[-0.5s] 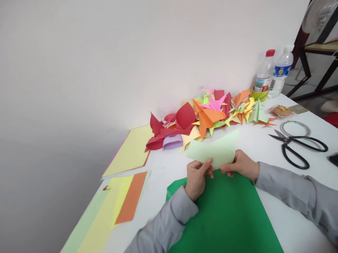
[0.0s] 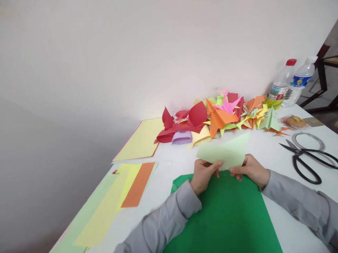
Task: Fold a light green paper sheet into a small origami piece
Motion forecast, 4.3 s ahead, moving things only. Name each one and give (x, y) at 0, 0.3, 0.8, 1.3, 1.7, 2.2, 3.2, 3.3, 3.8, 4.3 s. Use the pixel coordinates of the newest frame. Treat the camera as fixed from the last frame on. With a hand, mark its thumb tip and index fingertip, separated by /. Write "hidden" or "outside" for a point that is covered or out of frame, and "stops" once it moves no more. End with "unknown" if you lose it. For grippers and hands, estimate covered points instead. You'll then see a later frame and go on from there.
light green folded paper sheet: (227, 153) (227, 152) (227, 151) (231, 150) (230, 151) (231, 149) stops
left hand: (222, 162)/(220, 166) (218, 157)/(218, 166) (222, 163)/(220, 164) (222, 161)/(221, 166) (214, 153)/(219, 168) (219, 157)/(221, 166) (214, 152)/(219, 168) (215, 153)/(219, 167) (219, 162)/(217, 165) (215, 155)/(216, 165)
right hand: (229, 172)/(231, 173) (229, 171)/(232, 172) (231, 169)/(234, 170) (229, 165)/(231, 168) (229, 166)/(231, 167) (230, 166)/(232, 166) (230, 164)/(233, 167) (231, 164)/(233, 166) (232, 162)/(236, 164) (234, 159)/(237, 163)

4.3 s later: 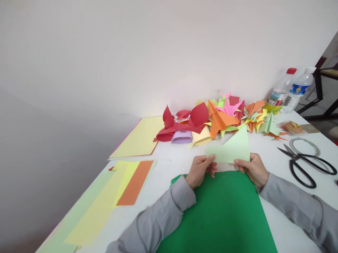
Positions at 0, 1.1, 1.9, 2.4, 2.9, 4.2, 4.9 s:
left hand: (215, 156)/(215, 166) (215, 155)/(214, 163) (213, 156)/(214, 162) (224, 166)/(223, 170) (220, 159)/(222, 171) (222, 164)/(221, 171) (228, 170)/(225, 173)
right hand: (234, 161)/(237, 165) (235, 159)/(240, 164) (235, 159)/(237, 164) (229, 168)/(232, 173) (229, 168)/(232, 173) (238, 154)/(239, 156) (228, 169)/(229, 167)

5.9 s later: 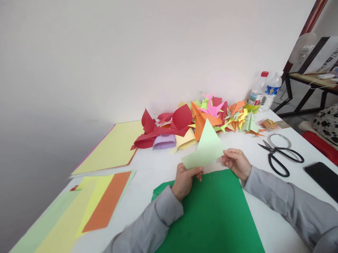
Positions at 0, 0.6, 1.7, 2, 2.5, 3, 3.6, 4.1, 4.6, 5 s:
light green folded paper sheet: (206, 148) (208, 149) (214, 150) (216, 153) (215, 150) (215, 152) (216, 154) (215, 153) (213, 153) (212, 153)
left hand: (204, 168)/(200, 173) (205, 165)/(202, 164) (212, 169)/(207, 171) (212, 170)/(208, 172) (213, 169)/(210, 167) (211, 167)/(207, 170) (212, 169)/(208, 168) (212, 169)/(206, 168) (210, 168)/(203, 167) (209, 167)/(201, 167)
right hand: (223, 152)/(225, 157) (221, 154)/(224, 160) (214, 167)/(218, 170) (213, 170)/(215, 164) (216, 163)/(218, 161) (214, 169)/(212, 162) (213, 171)/(210, 160) (214, 171)/(210, 157) (216, 170)/(212, 159) (217, 167)/(213, 156)

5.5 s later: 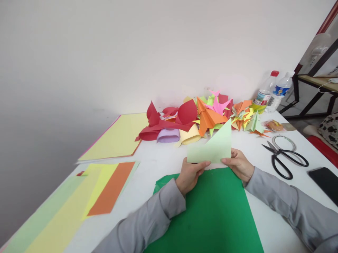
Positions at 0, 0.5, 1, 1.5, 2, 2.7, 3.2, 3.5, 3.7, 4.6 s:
light green folded paper sheet: (214, 147) (211, 146) (214, 147) (219, 150) (219, 150) (221, 149) stops
left hand: (211, 162)/(203, 163) (210, 161)/(202, 158) (212, 161)/(205, 162) (217, 166)/(211, 166) (214, 165)/(206, 167) (211, 165)/(203, 167) (211, 164)/(204, 165) (210, 164)/(205, 161) (210, 164)/(205, 161) (206, 163)/(198, 160)
right hand: (221, 162)/(218, 151) (224, 157)/(226, 152) (221, 162)/(219, 155) (217, 167)/(216, 158) (219, 166)/(216, 155) (222, 164)/(219, 155) (222, 164)/(219, 155) (222, 165)/(219, 153) (222, 164)/(219, 153) (223, 163)/(223, 154)

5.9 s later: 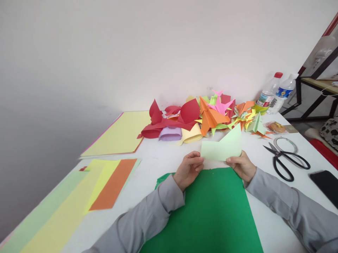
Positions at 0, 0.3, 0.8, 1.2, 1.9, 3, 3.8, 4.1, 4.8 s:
light green folded paper sheet: (225, 147) (226, 146) (227, 145) (230, 157) (222, 176) (223, 197) (216, 185) (213, 182) (219, 182)
left hand: (203, 160)/(199, 157) (201, 158)/(197, 156) (200, 154)/(198, 156) (195, 147)/(204, 153) (203, 153)/(201, 155) (218, 167)/(217, 162) (207, 159)/(203, 153) (203, 156)/(199, 150) (206, 158)/(203, 153)
right hand: (226, 161)/(227, 152) (227, 159)/(228, 151) (227, 159)/(227, 143) (224, 161)/(224, 157) (235, 146)/(227, 151) (215, 171)/(219, 173) (220, 167)/(224, 167) (224, 165)/(226, 165) (229, 153)/(235, 162)

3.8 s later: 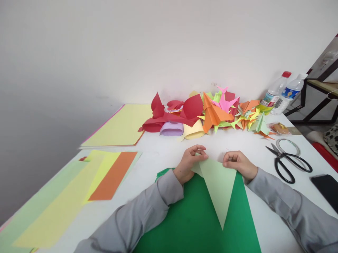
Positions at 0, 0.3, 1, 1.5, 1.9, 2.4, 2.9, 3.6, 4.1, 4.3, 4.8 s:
light green folded paper sheet: (217, 183) (214, 180) (220, 180) (223, 193) (227, 194) (229, 194) (232, 192) (234, 191) (235, 188) (233, 190) (234, 149)
left hand: (209, 157)/(205, 150) (205, 153)/(201, 147) (208, 155)/(205, 150) (220, 170)/(218, 160) (220, 169)/(220, 160) (217, 170)/(218, 159) (214, 168)/(215, 157) (214, 167)/(214, 156) (210, 154)/(211, 152) (214, 166)/(216, 151) (212, 158)/(210, 161)
right hand: (222, 165)/(225, 166) (225, 163)/(227, 163) (232, 152)/(237, 161) (220, 172)/(223, 173) (219, 172)/(223, 173) (221, 173)/(224, 172) (224, 172)/(227, 171) (226, 171)/(230, 171) (228, 166)/(231, 166) (226, 167)/(227, 168) (241, 140)/(227, 156)

